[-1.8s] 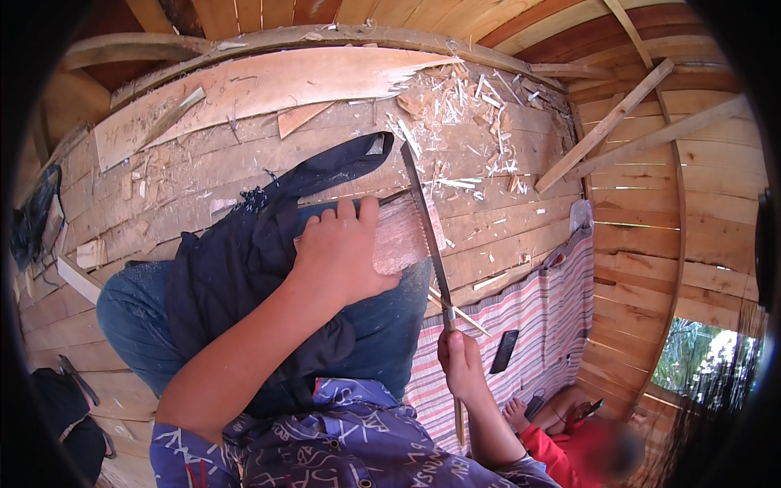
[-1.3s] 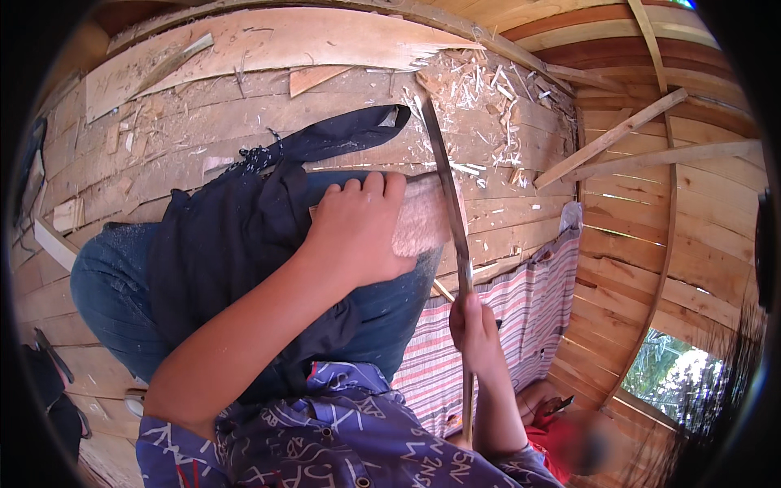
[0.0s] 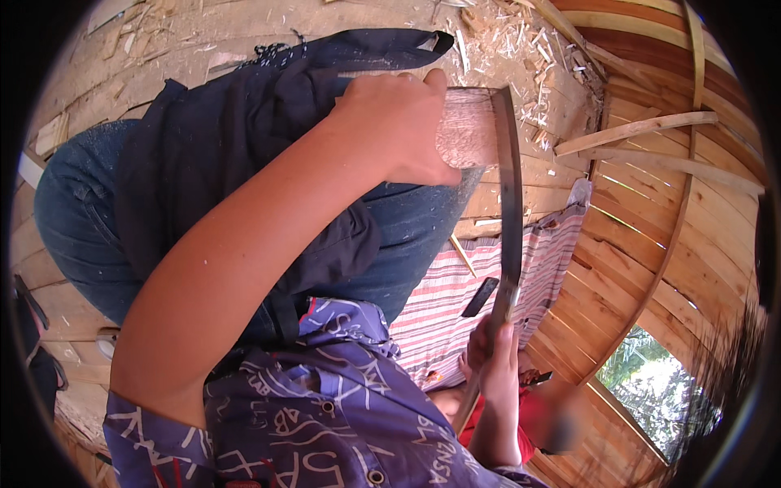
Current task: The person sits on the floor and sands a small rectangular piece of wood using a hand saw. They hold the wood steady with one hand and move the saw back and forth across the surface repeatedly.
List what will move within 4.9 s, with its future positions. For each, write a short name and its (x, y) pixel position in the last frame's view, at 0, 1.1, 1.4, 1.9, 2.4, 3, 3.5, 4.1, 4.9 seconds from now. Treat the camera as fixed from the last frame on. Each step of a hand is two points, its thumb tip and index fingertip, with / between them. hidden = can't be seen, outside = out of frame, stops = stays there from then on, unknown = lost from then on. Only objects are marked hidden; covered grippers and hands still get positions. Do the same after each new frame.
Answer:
hand saw with long wooden handle: (510, 274) (528, 253) (528, 259) (515, 173) (510, 220) (517, 285) (507, 141) (530, 261) (511, 232)
small rectangular wood block: (447, 128) (453, 129) (451, 135) (456, 143) (451, 147) (448, 133) (441, 119) (447, 125) (438, 118)
left hand: (443, 170)/(424, 90) (442, 163)/(430, 88) (443, 166)/(434, 90) (443, 169)/(428, 96) (441, 180)/(433, 93) (447, 164)/(419, 82) (447, 157)/(415, 80) (452, 157)/(421, 79) (450, 155)/(408, 69)
right hand: (511, 319)/(480, 339) (531, 294)/(502, 321) (530, 302)/(500, 330) (520, 210)/(497, 254) (510, 272)/(486, 309) (512, 327)/(482, 344) (517, 193)/(497, 238) (534, 307)/(502, 335) (513, 282)/(478, 310)

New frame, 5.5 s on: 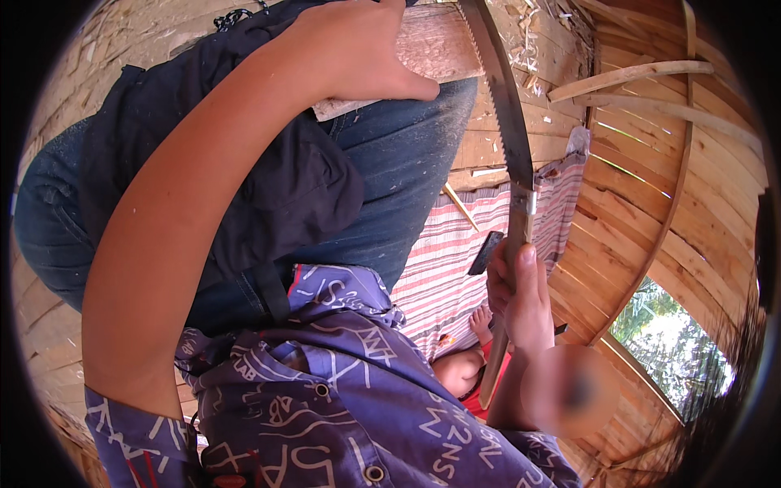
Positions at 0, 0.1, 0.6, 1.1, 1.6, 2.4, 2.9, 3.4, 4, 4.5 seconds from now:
hand saw with long wooden handle: (522, 185) (526, 201) (519, 102) (535, 167) (500, 60) (506, 59) (534, 153) (511, 59) (565, 202) (508, 55)
small rectangular wood block: (412, 49) (413, 53) (423, 56) (414, 56) (420, 54) (421, 51) (423, 46) (423, 49) (427, 54) (436, 58)
left hand: (425, 83)/(374, 7) (428, 86)/(375, 9) (431, 88)/(390, 18) (432, 93)/(389, 20) (436, 94)/(389, 25) (430, 84)/(386, 10) (425, 78)/(384, 3) (432, 92)/(395, 9) (437, 86)/(392, 19) (437, 94)/(403, 16)
right hand: (524, 243)/(491, 265) (532, 254)/(499, 272) (539, 147)/(523, 206) (549, 217)/(522, 262) (526, 101)/(520, 164) (529, 108)/(517, 167) (548, 204)/(528, 259) (530, 92)/(522, 156) (580, 254)/(545, 303) (525, 79)/(520, 141)

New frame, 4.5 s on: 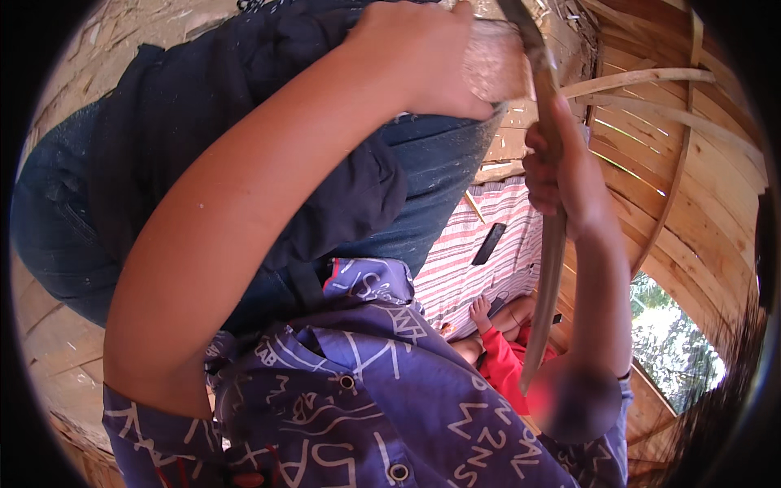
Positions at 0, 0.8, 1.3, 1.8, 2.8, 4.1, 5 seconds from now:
hand saw with long wooden handle: (542, 67) (567, 167) (534, 171) (535, 181) (539, 150) (533, 169) (538, 176)
small rectangular wood block: (476, 63) (463, 53) (453, 51) (452, 54) (455, 56) (448, 45) (447, 52)
left hand: (477, 99)/(444, 17) (472, 93)/(426, 17) (463, 92)/(422, 12) (464, 91)/(416, 10) (469, 88)/(422, 4) (458, 72)/outside (470, 93)/outside
right hand: (555, 91)/(546, 147) (560, 216)/(520, 247) (540, 218)/(502, 243) (539, 228)/(510, 259) (545, 187)/(515, 222) (536, 212)/(505, 245) (544, 223)/(512, 256)

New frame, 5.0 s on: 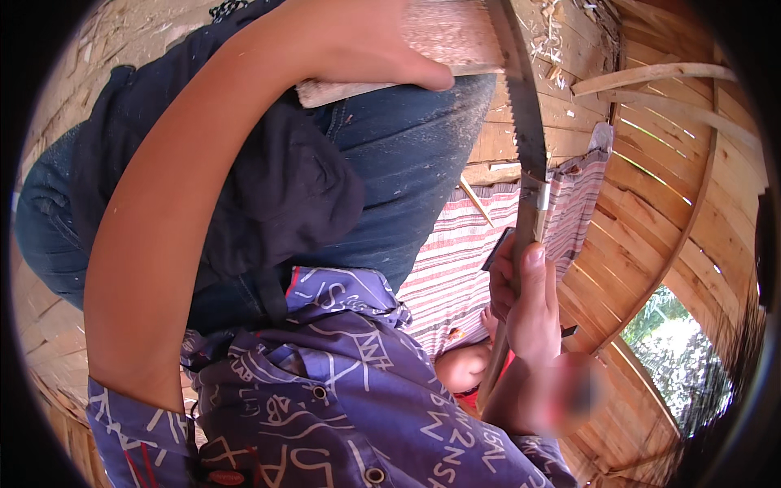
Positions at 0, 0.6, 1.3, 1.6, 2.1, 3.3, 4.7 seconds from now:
hand saw with long wooden handle: (535, 179) (548, 114) (558, 133) (565, 115) (586, 148) (541, 43) (511, 64)
small rectangular wood block: (417, 37) (414, 32) (425, 34) (414, 24) (425, 28) (433, 38) outside
left hand: (443, 81)/outside (425, 58)/outside (441, 75)/outside (439, 73)/outside (432, 66)/outside (446, 81)/outside unknown
right hand: (538, 237)/(502, 274) (562, 152)/(548, 220) (572, 189)/(543, 241) (589, 157)/(570, 227) (603, 202)/(573, 267) (560, 96)/(549, 167) (459, 98)/(468, 129)

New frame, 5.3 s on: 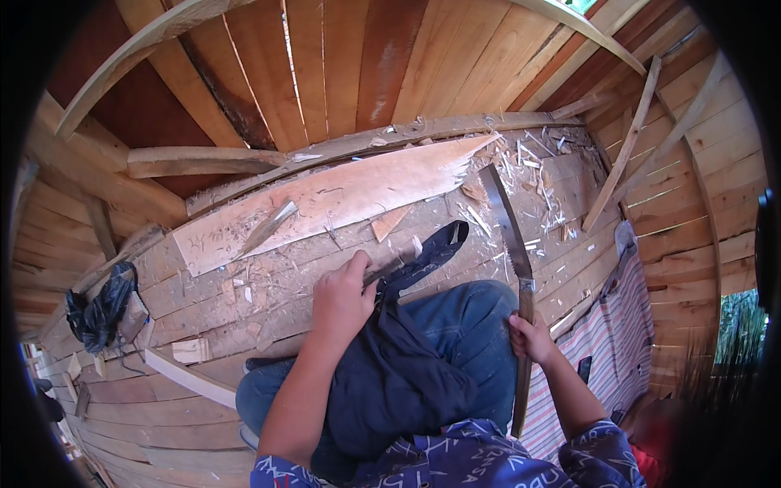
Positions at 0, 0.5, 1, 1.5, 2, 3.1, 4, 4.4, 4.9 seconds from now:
hand saw with long wooden handle: (525, 281) (533, 317) (518, 346) (528, 353) (526, 337) (556, 373) (549, 348) (555, 356) (533, 325)
small rectangular wood block: (383, 266) (453, 314) (456, 322) (465, 326) (474, 325) (469, 325) (490, 323) (491, 324) (495, 327)
left hand: (373, 289)/(364, 263) (464, 332)/(435, 284) (475, 346)/(429, 290) (481, 346)/(440, 301) (482, 344)/(450, 308) (483, 344)/(446, 307) (489, 344)/(469, 317) stops
right hand: (511, 315)/(518, 329) (529, 346)/(522, 341) (521, 374)/(526, 357) (538, 378)/(542, 363) (536, 363)/(539, 347) (553, 400)/(558, 385) (555, 376)/(560, 364) (553, 385)/(558, 370) (539, 359)/(542, 347)

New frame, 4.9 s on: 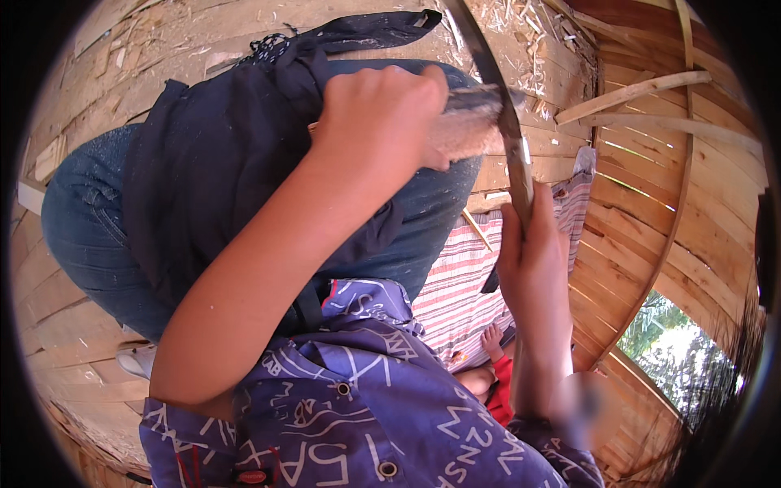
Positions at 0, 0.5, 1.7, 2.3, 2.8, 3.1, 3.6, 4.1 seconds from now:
hand saw with long wooden handle: (515, 146) (489, 107) (536, 169) (514, 102) (510, 104) (536, 166) (545, 174) (529, 123)
small rectangular wood block: (451, 127) (424, 109) (430, 79) (437, 77) (434, 82) (428, 79) (426, 78) (439, 91)
left hand: (430, 155)/(412, 98) (430, 146)/(406, 56) (450, 109)/(402, 47) (451, 115)/(409, 45) (444, 115)/(398, 47) (449, 107)/(392, 42) (448, 107)/(389, 42) (454, 122)/(404, 39)
right hand: (507, 206)/(518, 187) (485, 163)/(499, 157) (526, 236)/(545, 197) (517, 173)/(534, 138) (508, 168)/(525, 137) (530, 233)/(549, 193) (534, 242)/(550, 203) (524, 185)/(541, 148)

